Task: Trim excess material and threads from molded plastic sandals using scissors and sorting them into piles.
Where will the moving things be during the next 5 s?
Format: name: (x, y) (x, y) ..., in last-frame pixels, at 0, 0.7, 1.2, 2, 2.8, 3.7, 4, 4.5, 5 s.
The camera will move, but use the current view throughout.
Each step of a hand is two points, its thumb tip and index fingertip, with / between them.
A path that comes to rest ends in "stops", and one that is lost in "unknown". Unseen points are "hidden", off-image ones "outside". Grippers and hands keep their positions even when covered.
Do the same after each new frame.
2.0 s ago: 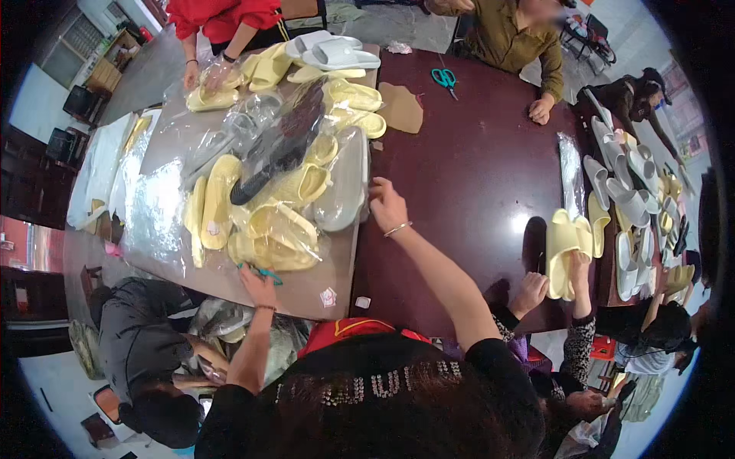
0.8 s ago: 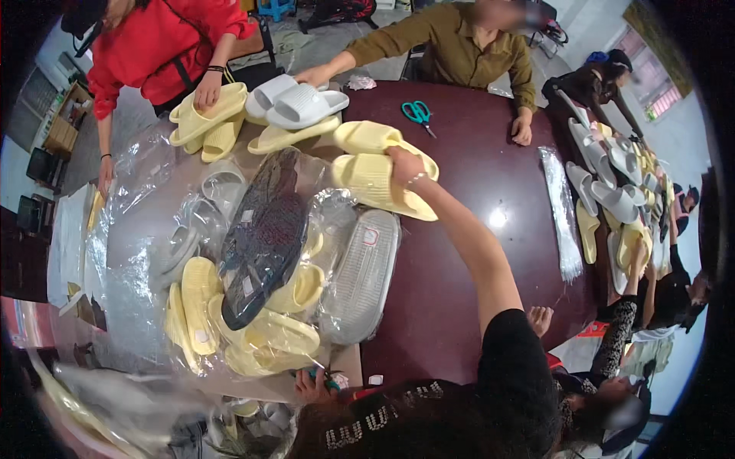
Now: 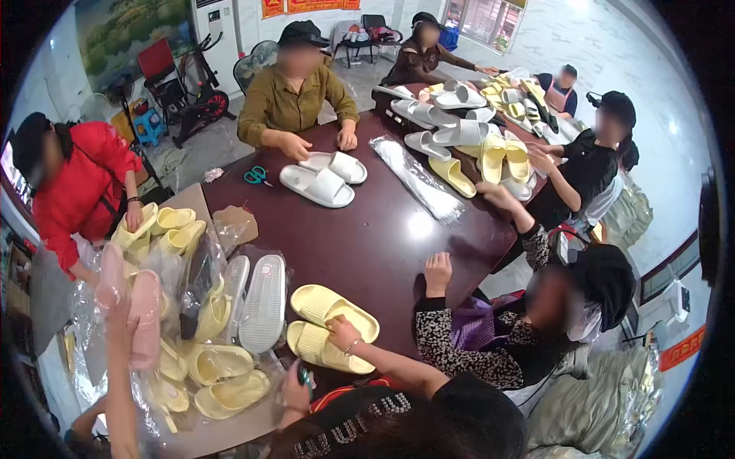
teal-handled scissors: (303, 374) (313, 362) (312, 356) (303, 354) (337, 344) (306, 347) (313, 349) (313, 359) (312, 361)
yellow ribbed sandal: (327, 348) (329, 349) (326, 349) (307, 333) (324, 340) (329, 342) stops
yellow ribbed sandal: (334, 311) (329, 312) (339, 315) (353, 311) (357, 313) (357, 313) (360, 315) stops
left hand: (308, 382)/(294, 366) (325, 365)/(308, 353) (322, 353)/(307, 345) (304, 355)/(291, 348) (342, 349)/(335, 336) (318, 350)/(304, 339) (325, 353)/(308, 340) (320, 359)/(304, 347) (322, 362)/(305, 351)
right hand: (329, 333)/(327, 323) (342, 335)/(343, 331) (339, 348)/(336, 344) (356, 341)/(351, 331) (352, 351)/(348, 348) (331, 344)/(325, 339) (344, 322)/(344, 321) (338, 336)/(350, 335) (338, 334)/(350, 333)

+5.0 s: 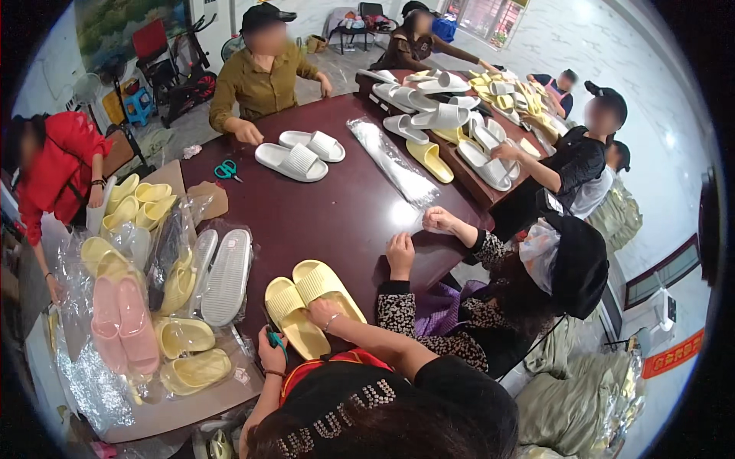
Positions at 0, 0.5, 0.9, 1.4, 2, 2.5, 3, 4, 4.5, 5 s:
teal-handled scissors: (274, 337) (273, 336) (269, 326) (277, 306) (268, 301) (277, 316) (300, 305) (315, 309) (313, 315) (302, 314)
yellow ribbed sandal: (295, 318) (297, 316) (293, 270) (289, 277) (293, 301) (294, 311) (302, 273) (297, 275) (292, 280) (282, 286)
yellow ribbed sandal: (328, 295) (330, 298) (332, 253) (330, 259) (332, 281) (330, 290) (353, 259) (348, 257) (345, 261) (333, 264)
left hand: (284, 338)/(268, 326) (283, 338)/(267, 325) (276, 317)/(267, 304) (285, 303)/(281, 283) (275, 300)/(275, 284) (283, 316)/(284, 301) (306, 304)/(308, 286) (323, 307)/(329, 292) (319, 311)/(326, 293) (307, 309)/(316, 295)
right hand: (302, 312)/(315, 312) (304, 309)/(318, 313) (314, 269)/(319, 272) (308, 284)/(315, 283) (307, 304)/(316, 303) (306, 313)/(316, 314) (331, 286)/(336, 284) (325, 288)/(331, 280) (326, 293)/(330, 289) (318, 297)/(322, 294)

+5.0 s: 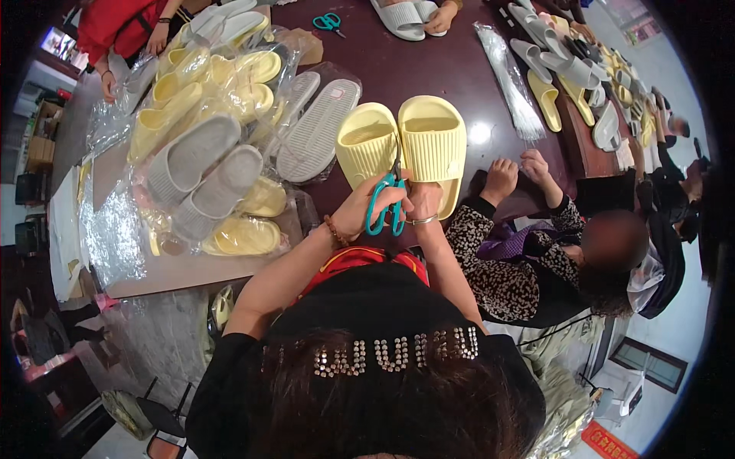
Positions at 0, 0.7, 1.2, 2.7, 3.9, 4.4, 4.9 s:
teal-handled scissors: (389, 193) (361, 182) (332, 173) (376, 192) (327, 184) (314, 207) (303, 245)
yellow ribbed sandal: (367, 155) (377, 176) (374, 169) (364, 152) (372, 189) (372, 189) (365, 187)
yellow ribbed sandal: (433, 151) (423, 178) (429, 164) (430, 153) (411, 177) stops
bagged pair of grey sandals: (204, 174) (204, 174) (204, 174) (204, 174) (204, 174) (204, 174) (231, 208)
left hand: (401, 190)/(410, 177) (375, 198)/(370, 168) (350, 180)/(331, 154) (386, 198)/(393, 180) (341, 190)/(338, 169) (328, 220)/(324, 196) (304, 254)/(299, 237)
right hand: (402, 180)/(406, 178) (399, 179)/(404, 192) (400, 179)/(402, 178) (392, 180)/(400, 168) (387, 203)/(387, 205) (354, 192)/(351, 194) (377, 191)/(389, 184)

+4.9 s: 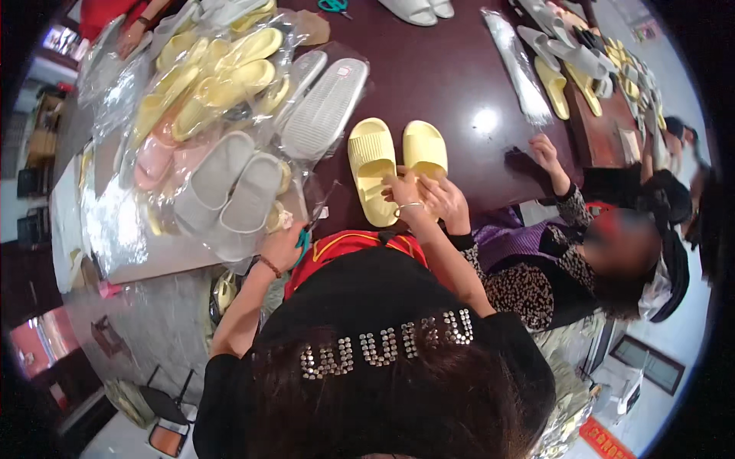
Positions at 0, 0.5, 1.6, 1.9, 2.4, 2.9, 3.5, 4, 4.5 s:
teal-handled scissors: (308, 231) (286, 223) (239, 213) (243, 214) (250, 222) (214, 288) (196, 246) (222, 164) (161, 116)
yellow ribbed sandal: (373, 171) (367, 175) (366, 178) (375, 160) (460, 134) stops
bagged pair of grey sandals: (232, 193) (221, 196) (184, 175) (185, 195) (183, 213) (210, 237) (213, 214) (261, 170) (270, 174)
bagged pair of pale grey sandals: (317, 106) (317, 106) (305, 103) (295, 103) stops
left hand: (309, 240)/(303, 223) (289, 229)/(284, 213) (240, 218)/(241, 200) (246, 221)/(243, 200) (251, 225)/(251, 206) (214, 280)/(204, 286) (201, 240)/(190, 243) (231, 165)/(212, 151) (168, 120)/(158, 108)
right hand: (386, 175)/(399, 169) (350, 141)/(352, 131) (327, 124)/(336, 107) (354, 171)/(353, 154) (340, 159)/(337, 148) (232, 182)/(237, 142) (226, 203)/(225, 172) (317, 197)/(324, 179) (318, 194)/(326, 189)

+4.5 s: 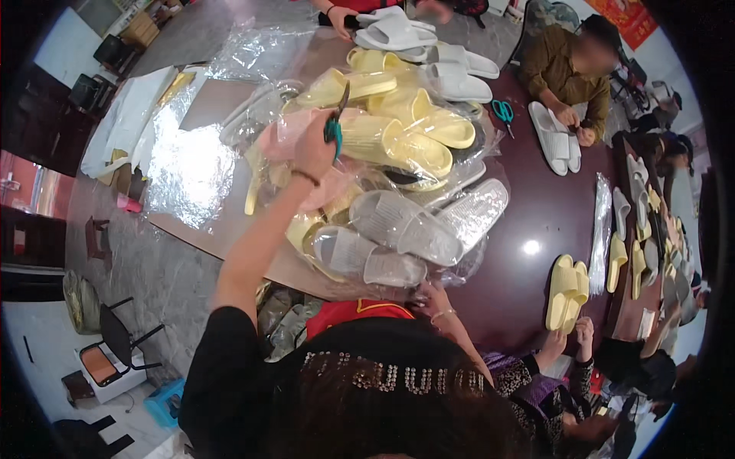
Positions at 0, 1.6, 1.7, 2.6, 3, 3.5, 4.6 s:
teal-handled scissors: (335, 126) (374, 227) (371, 229) (283, 135) (306, 123) (313, 81) (433, 270)
yellow ribbed sandal: (393, 145) (373, 173) (373, 173) (357, 166) (374, 171) (444, 237) (461, 278)
yellow ribbed sandal: (426, 119) (414, 138) (413, 137) (407, 135) (415, 134) (494, 215) (489, 292)
clear plastic bag: (400, 131) (396, 176) (395, 175) (365, 152) (370, 141) (405, 145) (360, 116)
left hand: (341, 136)/(336, 114) (369, 231)/(387, 216) (367, 234)/(386, 219) (294, 142)/(281, 127) (324, 122)/(314, 109) (311, 82)/(308, 67) (438, 281)/(445, 261)
right hand: (421, 281)/(422, 276) (468, 231)/(474, 221) (464, 229)/(470, 220) (405, 194)/(419, 164) (394, 157)/(405, 139) (477, 241)/(488, 224) (484, 298)/(486, 291)

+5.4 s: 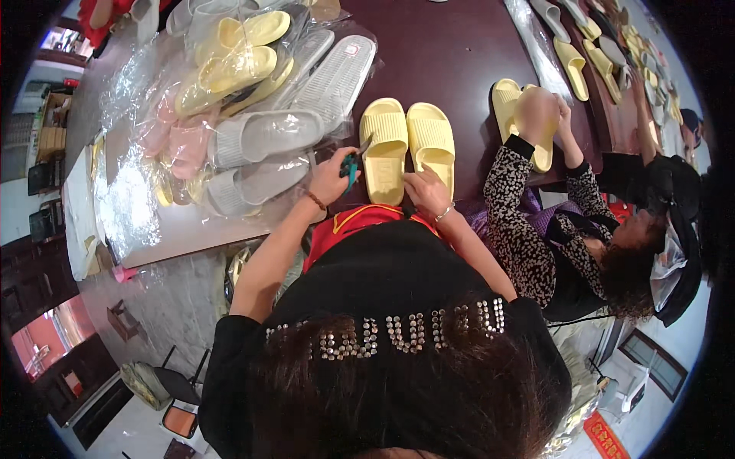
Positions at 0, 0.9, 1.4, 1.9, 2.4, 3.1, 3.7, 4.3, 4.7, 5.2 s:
teal-handled scissors: (351, 163) (369, 149) (344, 149) (366, 162) (371, 149) (398, 173) (370, 173) (366, 173) (366, 179) (359, 179)
yellow ribbed sandal: (384, 150) (387, 150) (405, 152) (405, 152) (405, 152) (405, 152) (405, 152) (405, 152) (399, 161) (393, 166)
left hand: (359, 172)/(349, 147) (372, 153)/(367, 135) (356, 156)/(350, 137) (379, 162)/(373, 148) (377, 158)/(375, 139) (405, 183)/(405, 164) (382, 176)/(373, 163) (377, 180)/(367, 163) (375, 184)/(365, 167) (369, 184)/(359, 168)
right hand: (406, 182)/(406, 177) (412, 172)/(414, 164) (404, 179)/(407, 179) (392, 168)/(394, 166) (393, 165)/(396, 161) (430, 160)/(424, 157) (431, 190)/(428, 185) (430, 179)/(426, 171) (401, 186)/(404, 174) (396, 191)/(401, 188)

